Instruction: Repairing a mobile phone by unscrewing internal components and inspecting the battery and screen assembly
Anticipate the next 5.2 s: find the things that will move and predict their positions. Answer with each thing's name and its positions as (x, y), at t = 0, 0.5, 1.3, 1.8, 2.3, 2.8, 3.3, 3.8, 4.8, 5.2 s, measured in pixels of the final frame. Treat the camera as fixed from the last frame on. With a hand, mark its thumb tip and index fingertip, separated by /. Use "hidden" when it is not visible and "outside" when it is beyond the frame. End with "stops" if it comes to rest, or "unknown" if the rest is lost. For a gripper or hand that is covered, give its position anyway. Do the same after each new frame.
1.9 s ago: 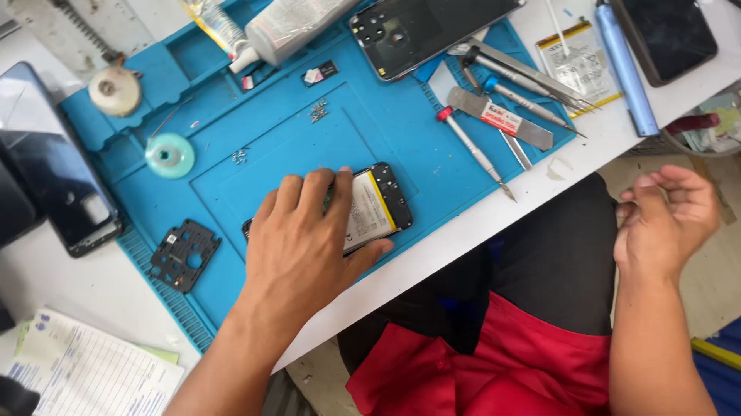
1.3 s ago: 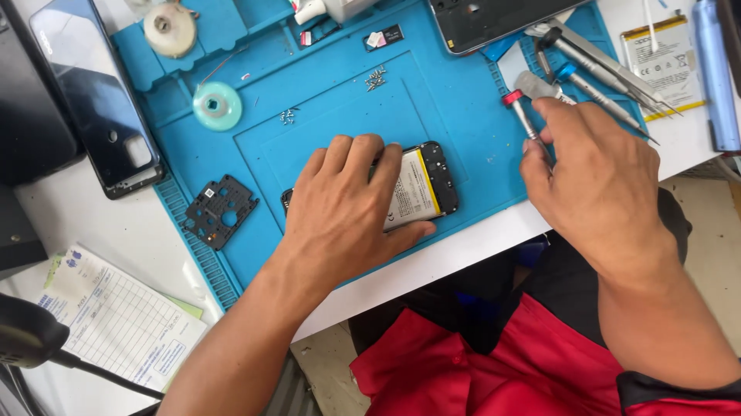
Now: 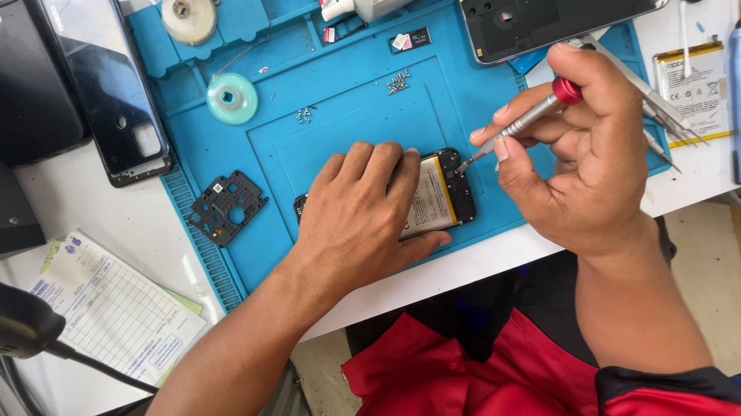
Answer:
silver precision screwdriver with red cap: (519, 125) (518, 130) (516, 140) (514, 147) (509, 144) (508, 151) (510, 155) (516, 150) (521, 139) (521, 138)
right hand: (503, 140)/(556, 60) (504, 141)/(558, 64) (455, 171)/(483, 155) (485, 160)/(506, 126) (488, 148)/(520, 114) (499, 146)/(525, 124) (502, 168)/(536, 121) (509, 153)/(544, 108) (494, 169)/(564, 94) (509, 143)/(565, 83)

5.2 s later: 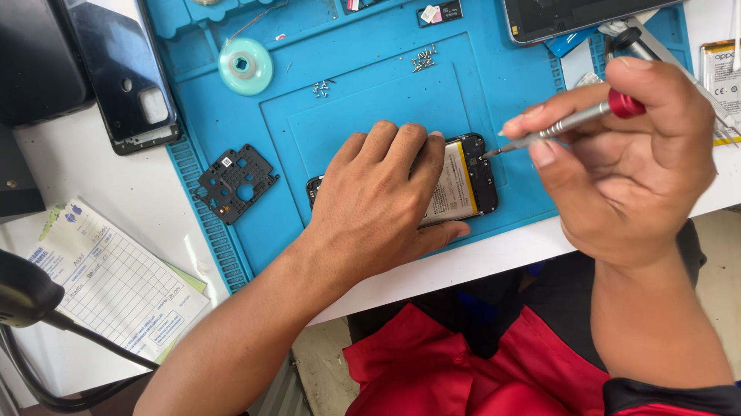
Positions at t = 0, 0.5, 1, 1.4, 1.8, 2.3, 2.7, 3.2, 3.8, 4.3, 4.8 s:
silver precision screwdriver with red cap: (563, 126) (569, 128) (574, 137) (568, 125) (553, 142) (553, 138) (550, 140) (554, 136) (553, 143) (552, 141) (563, 131)
left hand: (466, 229)/(431, 142) (471, 213)/(434, 139) (445, 168)/(438, 177) (370, 90)/(339, 118) (322, 77)/(313, 86) (343, 89)/(319, 68) (449, 198)/(422, 150) (435, 173)/(416, 163) (434, 170)/(409, 170) stops
right hand: (542, 133)/(618, 66) (552, 135)/(630, 65) (544, 148)/(666, 59) (555, 128)/(635, 49) (517, 154)/(586, 104) (538, 147)/(583, 93) (527, 163)/(583, 99) (525, 151)/(583, 99) (522, 160)/(577, 110) (529, 163)/(595, 94) (536, 134)/(612, 78)

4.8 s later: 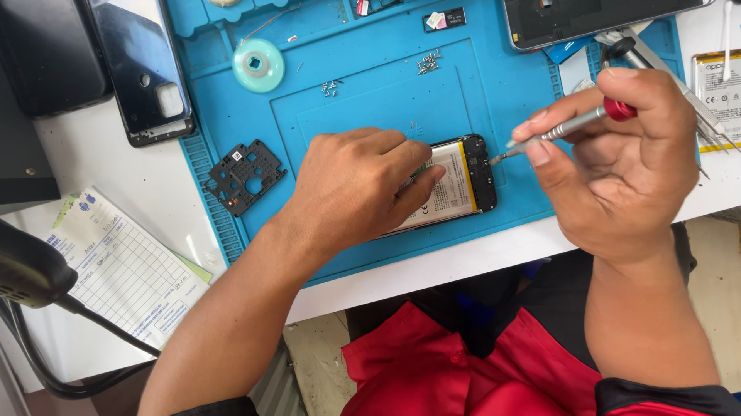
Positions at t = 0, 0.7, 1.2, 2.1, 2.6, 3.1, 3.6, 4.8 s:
silver precision screwdriver with red cap: (560, 131) (569, 137) (554, 149) (533, 150) (532, 147) (529, 149) (519, 161) (495, 176)
left hand: (437, 168)/(410, 169) (439, 167)/(409, 171) (456, 182)/(430, 187) (338, 90)/(327, 100) (334, 88)/(325, 93) (438, 174)/(408, 176) (444, 176)/(412, 180) (447, 182)/(415, 186)
right hand: (535, 134)/(606, 80) (549, 138)/(630, 78) (522, 160)/(620, 92) (498, 158)/(567, 114) (505, 155)/(565, 109) (517, 162)/(553, 116) (488, 184)/(535, 135) (481, 199)/(504, 178)

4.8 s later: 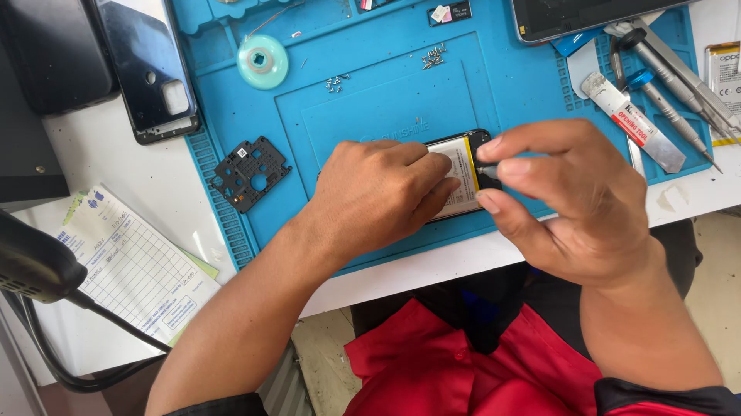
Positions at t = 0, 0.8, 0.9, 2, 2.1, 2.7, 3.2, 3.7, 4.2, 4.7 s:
silver precision screwdriver with red cap: (500, 171) (529, 148) (537, 144) (546, 138) (548, 139) (573, 147) (561, 143) (559, 151) (554, 157) (567, 149)
left hand: (451, 178)/(419, 182) (453, 179)/(420, 185) (453, 179)/(419, 185) (454, 177)/(426, 182) (455, 181)/(442, 170) (431, 169)/(427, 167) (330, 74)/(328, 65) (310, 70)/(313, 61) (319, 79)/(333, 85) (329, 88)/(329, 93)
right hand: (485, 194)/(509, 173) (493, 174)/(545, 117) (507, 158)/(559, 112) (526, 150)/(593, 81) (525, 148)/(597, 85) (544, 153)/(635, 80) (539, 148)/(601, 91) (530, 157)/(594, 103) (535, 168)/(579, 117) (537, 154)/(588, 111)

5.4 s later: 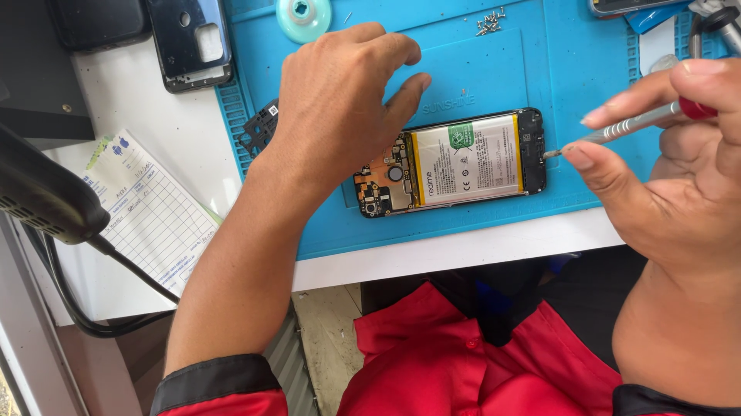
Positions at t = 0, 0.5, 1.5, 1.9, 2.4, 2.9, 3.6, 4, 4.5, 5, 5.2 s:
silver precision screwdriver with red cap: (626, 127) (624, 136) (644, 138) (660, 138) (655, 132) (653, 136) (667, 123) (681, 102) (651, 88) (628, 93) (620, 103)
left hand: (423, 76)/(409, 58) (444, 86)/(423, 83) (520, 154)/(514, 148) (510, 149)/(493, 151) (522, 163)/(492, 159) (523, 167)/(495, 156) (508, 149)/(502, 162) (493, 128)/(479, 147) (361, 38)/(357, 57) (373, 49)/(359, 57) (375, 49)/(358, 64)
right hand: (574, 145)/(678, 70) (575, 153)/(671, 91) (606, 138)/(701, 101) (634, 147)/outside (613, 126)/(740, 86) (597, 145)/outside (621, 130)/outside (644, 104)/outside (622, 89)/outside (590, 90)/(704, 41) (569, 115)/(691, 65)

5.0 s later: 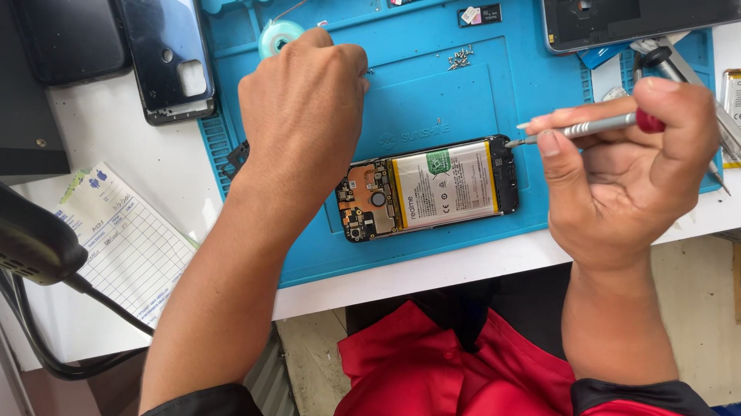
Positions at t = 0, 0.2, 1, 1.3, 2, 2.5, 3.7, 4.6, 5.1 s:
silver precision screwdriver with red cap: (584, 129) (577, 138) (594, 126) (591, 131) (592, 133) (597, 128) (599, 140) (604, 146) (597, 130)
left hand: (353, 84)/(341, 91) (355, 84)/(340, 97) (476, 183)/(453, 163) (475, 185)/(455, 165) (476, 183)/(457, 164) (475, 183)/(458, 164) (476, 179)/(458, 164) (456, 150)/(451, 162) (344, 96)/(357, 98)
right hand: (551, 124)/(642, 89) (535, 147)/(632, 109) (547, 141)/(662, 88) (551, 150)/(666, 83) (549, 149)/(660, 98) (576, 123)/(669, 83) (578, 140)/(688, 101) (588, 145)/(711, 112) (581, 128)/(688, 88)

